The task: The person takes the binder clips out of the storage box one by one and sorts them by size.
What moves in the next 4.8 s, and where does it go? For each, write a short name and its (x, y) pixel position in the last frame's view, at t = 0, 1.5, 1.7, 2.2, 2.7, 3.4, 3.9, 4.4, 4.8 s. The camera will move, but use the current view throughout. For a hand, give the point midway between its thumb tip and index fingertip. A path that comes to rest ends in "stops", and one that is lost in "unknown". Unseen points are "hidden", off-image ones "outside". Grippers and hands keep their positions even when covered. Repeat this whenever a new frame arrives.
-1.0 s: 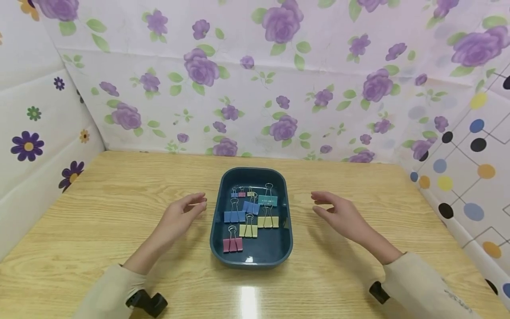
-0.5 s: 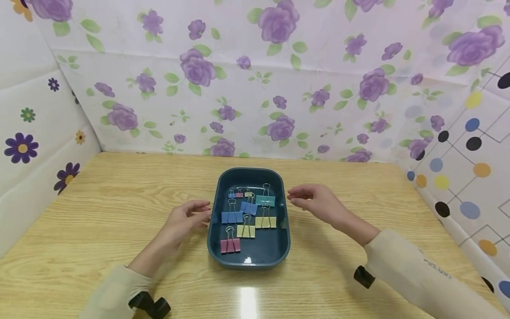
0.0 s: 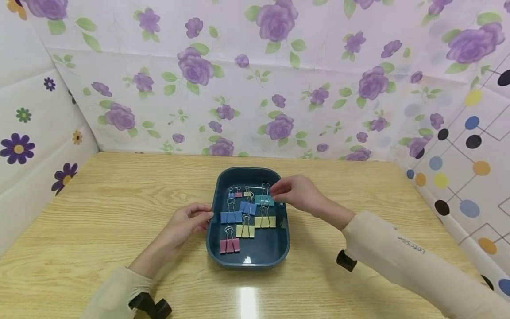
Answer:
large yellow binder clip: (265, 222) (265, 226) (265, 226) (265, 224) (269, 216) (278, 205) (290, 203) (305, 202) (303, 206)
right hand: (269, 195) (257, 209) (257, 208) (257, 204) (260, 196) (271, 183) (283, 180) (298, 182) (297, 187)

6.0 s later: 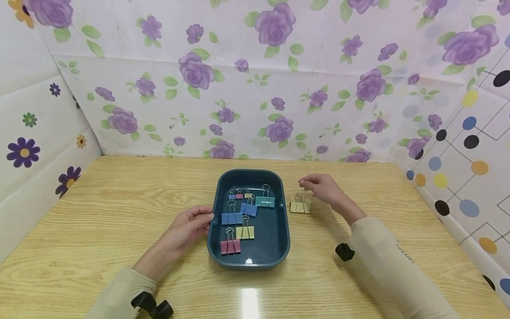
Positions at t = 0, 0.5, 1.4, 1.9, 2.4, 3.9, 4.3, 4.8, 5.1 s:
large teal binder clip: (265, 201) (265, 201) (265, 201) (265, 201) (260, 202) (260, 195) (267, 183) (286, 181) (297, 185)
right hand: (297, 181) (292, 171) (264, 176) (259, 181) (254, 183) (256, 179) (265, 167) (284, 165) (295, 168)

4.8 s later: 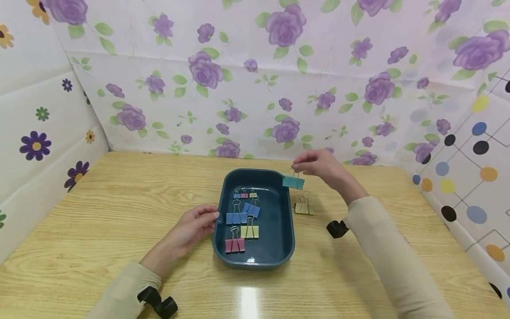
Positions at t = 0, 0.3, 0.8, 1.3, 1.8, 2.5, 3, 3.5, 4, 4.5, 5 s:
large teal binder clip: (293, 182) (304, 186) (320, 194) (332, 206) (335, 211) (331, 213) stops
right hand: (290, 165) (301, 169) (316, 176) (325, 189) (328, 194) (326, 189) (323, 175) (295, 175) (262, 186) (244, 197) (237, 196)

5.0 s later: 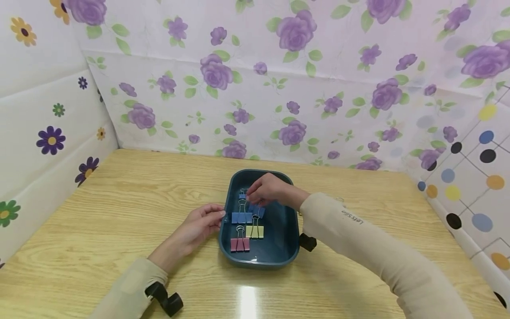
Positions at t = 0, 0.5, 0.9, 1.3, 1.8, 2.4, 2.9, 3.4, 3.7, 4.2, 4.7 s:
large blue binder clip: (241, 217) (241, 217) (242, 219) (243, 220) (242, 214) (256, 198) (276, 192) (297, 184) (314, 181) (335, 182) (352, 194)
right hand: (244, 196) (241, 198) (241, 200) (242, 202) (241, 197) (252, 179) (269, 174) (291, 166) (308, 163) (328, 165) (345, 175)

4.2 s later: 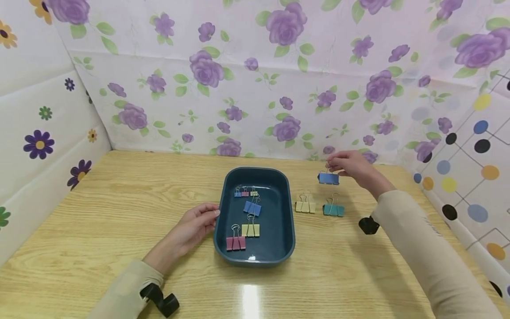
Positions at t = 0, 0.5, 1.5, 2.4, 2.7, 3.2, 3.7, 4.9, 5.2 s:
large blue binder clip: (328, 178) (346, 190) (361, 209) (358, 214) stops
right hand: (323, 161) (340, 171) (355, 190) (355, 189) (352, 177) (310, 178) (274, 196) (232, 221) (229, 230)

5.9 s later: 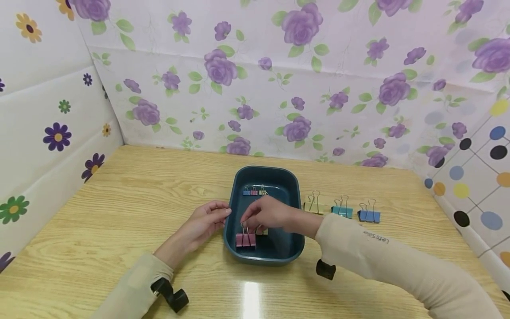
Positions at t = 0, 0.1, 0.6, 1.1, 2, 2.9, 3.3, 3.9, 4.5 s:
large pink binder clip: (245, 240) (246, 236) (258, 220) (285, 214) (319, 212) (315, 230) stops
right hand: (240, 222) (242, 218) (254, 201) (279, 194) (313, 194) (310, 212) (310, 212) (314, 204) (308, 192)

